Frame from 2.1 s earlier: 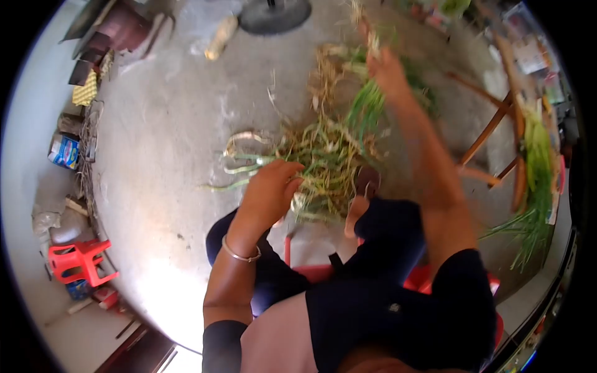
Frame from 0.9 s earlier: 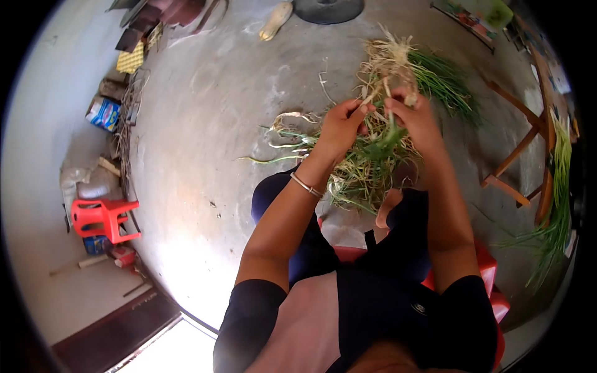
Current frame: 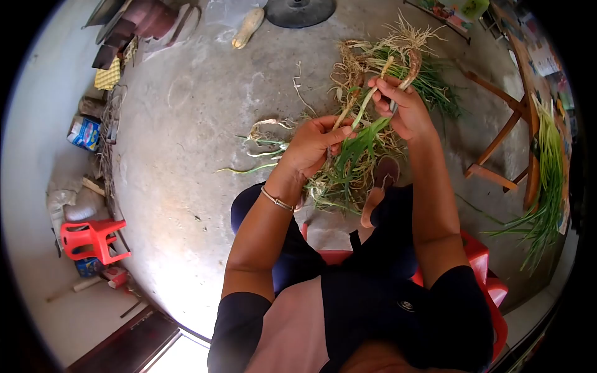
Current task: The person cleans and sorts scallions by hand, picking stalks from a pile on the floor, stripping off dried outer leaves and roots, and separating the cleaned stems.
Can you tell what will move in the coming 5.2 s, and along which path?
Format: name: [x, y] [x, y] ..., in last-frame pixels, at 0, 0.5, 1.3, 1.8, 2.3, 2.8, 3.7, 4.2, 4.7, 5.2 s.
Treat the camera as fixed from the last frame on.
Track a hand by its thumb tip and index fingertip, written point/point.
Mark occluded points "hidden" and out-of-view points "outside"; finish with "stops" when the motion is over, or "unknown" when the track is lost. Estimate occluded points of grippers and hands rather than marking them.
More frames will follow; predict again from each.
scallion bunch with roots: [396, 101] [385, 107] [365, 114] [367, 116] [382, 117] [423, 128] [406, 115] [362, 112] [389, 103] [372, 113]
peeled scallion stalks: [361, 114] [337, 113] [333, 114] [335, 116] [348, 117] [393, 120] [376, 107] [316, 126] [300, 121] [315, 125]
withered brown scallion stalk: [340, 121] [321, 110] [314, 111] [315, 111] [298, 102] [237, 105] [291, 108] hidden hidden hidden
left hand: [350, 127]/[353, 123] [332, 115]/[336, 112] [327, 110]/[328, 106] [332, 113]/[330, 108] [311, 104]/[311, 105] [248, 97]/[250, 100] [282, 91]/[302, 92] [319, 103]/[334, 98] [321, 117]/[327, 109] [350, 128]/[346, 123]
right hand: [383, 80]/[372, 83] [360, 101]/[361, 100] [338, 118]/[342, 109] [341, 118]/[343, 110] [357, 123]/[357, 120] [410, 122]/[405, 117] [382, 115]/[380, 107] [340, 115]/[338, 116] [367, 95]/[360, 97] [351, 121]/[353, 115]

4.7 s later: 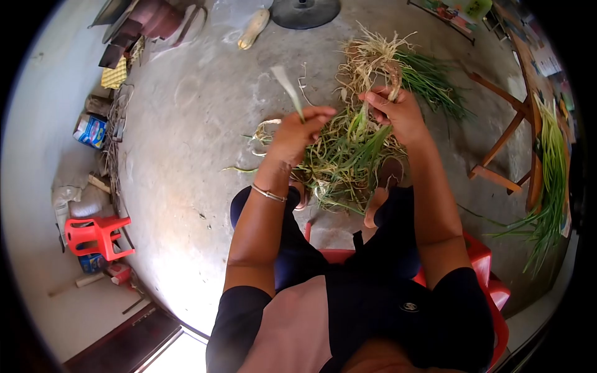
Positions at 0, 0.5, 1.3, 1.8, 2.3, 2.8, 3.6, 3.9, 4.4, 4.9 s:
scallion bunch with roots: [390, 103] [373, 112] [391, 106] [370, 113] [408, 91] [383, 104] [383, 111] [384, 110] [413, 91] [432, 86]
peeled scallion stalks: [303, 119] [317, 124] [312, 124] [320, 130] [308, 128] [318, 124] [326, 127] [325, 127] [316, 125] [301, 127]
left hand: [323, 116]/[330, 109] [351, 126]/[348, 122] [336, 132]/[334, 126] [339, 138]/[336, 133] [331, 137]/[332, 131] [341, 130]/[340, 121] [346, 122]/[348, 124] [344, 122]/[345, 124] [334, 122]/[336, 124] [317, 125]/[321, 127]
right hand: [368, 94]/[361, 97] [352, 119]/[354, 114] [370, 106]/[370, 96] [351, 120]/[352, 115] [391, 87]/[396, 86] [360, 98]/[363, 102] [359, 107]/[357, 110] [360, 106]/[359, 97] [392, 81]/[393, 79] [417, 76]/[418, 76]

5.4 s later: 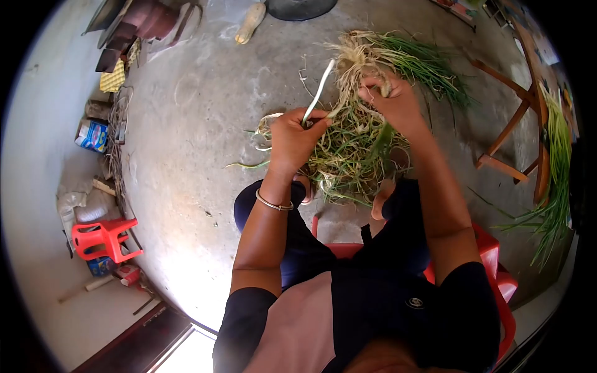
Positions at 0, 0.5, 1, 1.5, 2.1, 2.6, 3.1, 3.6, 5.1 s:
scallion bunch with roots: [385, 95] [367, 107] [409, 86] [370, 117] [390, 96] [440, 83] [409, 95] [381, 106] [407, 87]
peeled scallion stalks: [308, 119] [324, 127] [316, 124] [315, 125] [313, 123] [296, 117] [290, 112] [287, 111] [308, 118]
left hand: [327, 121]/[323, 119] [340, 129]/[337, 118] [333, 129]/[331, 121] [326, 124]/[329, 112] [328, 128]/[328, 121] [312, 119]/[313, 113] [306, 113]/[304, 108] [305, 111]/[302, 101] [319, 106]/[327, 106]
right hand: [362, 93]/[360, 86] [349, 119]/[350, 116] [384, 84]/[381, 81] [357, 127]/[351, 123] [369, 93]/[368, 97] [423, 71]/[417, 71] [389, 89]/[386, 79] [370, 110]/[374, 108] [384, 88]/[372, 80]

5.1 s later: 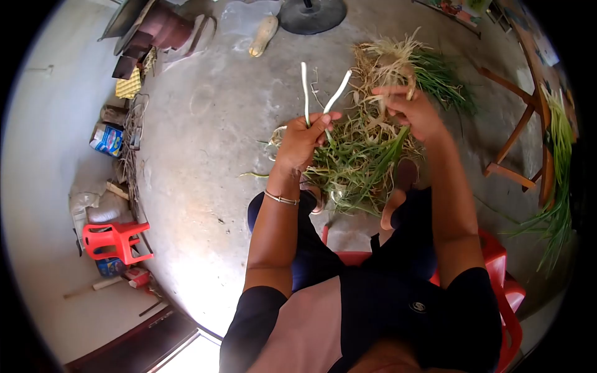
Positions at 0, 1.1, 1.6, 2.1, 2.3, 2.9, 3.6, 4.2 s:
scallion bunch with roots: [409, 98] [403, 116] [425, 96] [388, 106] [377, 108] [385, 104] [389, 106] [373, 115]
peeled scallion stalks: [317, 129] [254, 127] [272, 114] [279, 136] [331, 138] [326, 130] [314, 131] [327, 126]
left hand: [327, 117]/[335, 117] [188, 135]/[196, 129] [197, 126]/[207, 122] [263, 104]/[272, 101] [343, 118]/[351, 119] [349, 120]/[348, 115] [322, 109]/[332, 112] [341, 112]/[344, 122]
right hand: [388, 100]/[376, 92] [385, 121]/[387, 129] [412, 81]/[413, 89] [386, 91]/[369, 89] [378, 91]/[357, 92] [382, 88]/[373, 92] [366, 112]/[367, 106] [349, 123]/[349, 116]

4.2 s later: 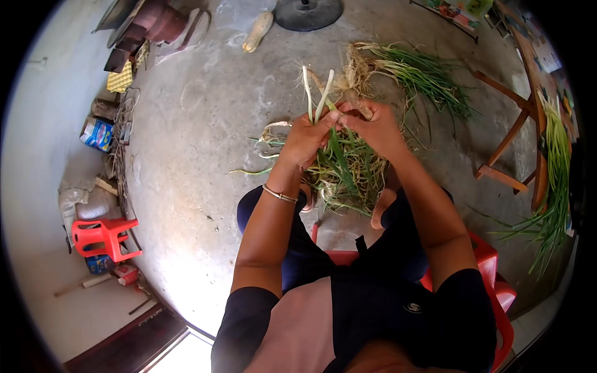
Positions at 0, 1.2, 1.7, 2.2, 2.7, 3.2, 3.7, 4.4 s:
scallion bunch with roots: [368, 114] [400, 91] [387, 102] [412, 88] [384, 102] [372, 107] [372, 106] [378, 102]
peeled scallion stalks: [321, 123] [308, 125] [318, 126] [314, 126] [314, 130] [329, 124] stops
left hand: [335, 109]/[338, 120] [324, 116]/[328, 121] [339, 123]/[337, 122] [335, 122]/[334, 129] [325, 116]/[329, 120] [344, 119]/[344, 120] [345, 120]/[349, 125] [341, 120]/[348, 132]
right hand: [343, 121]/[343, 114] [378, 93]/[377, 79] [365, 103]/[364, 98] [391, 83]/[390, 80] [365, 101]/[365, 95] [349, 111]/[349, 107] [352, 110]/[353, 107] [358, 107]/[360, 98]

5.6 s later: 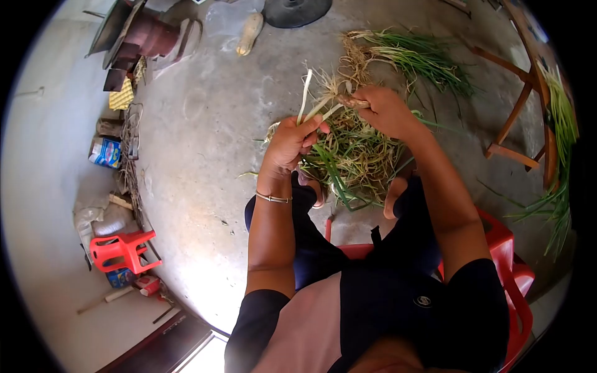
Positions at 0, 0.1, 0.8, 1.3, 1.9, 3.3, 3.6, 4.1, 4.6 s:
scallion bunch with roots: [360, 104] [361, 101] [334, 123] [373, 115] [400, 85] [366, 93] [382, 86] [417, 77] [359, 99]
peeled scallion stalks: [310, 129] [308, 128] [282, 118] [251, 128] [242, 126] [326, 127] [310, 127] [286, 135] [323, 130]
right hand: [363, 107]/[356, 98] [361, 107]/[357, 100] [325, 129]/[323, 124] [364, 131]/[363, 134] [391, 99]/[383, 102] [359, 82]/[351, 75] [372, 81]/[364, 76] [408, 67]/[405, 66] [340, 106]/[338, 105]

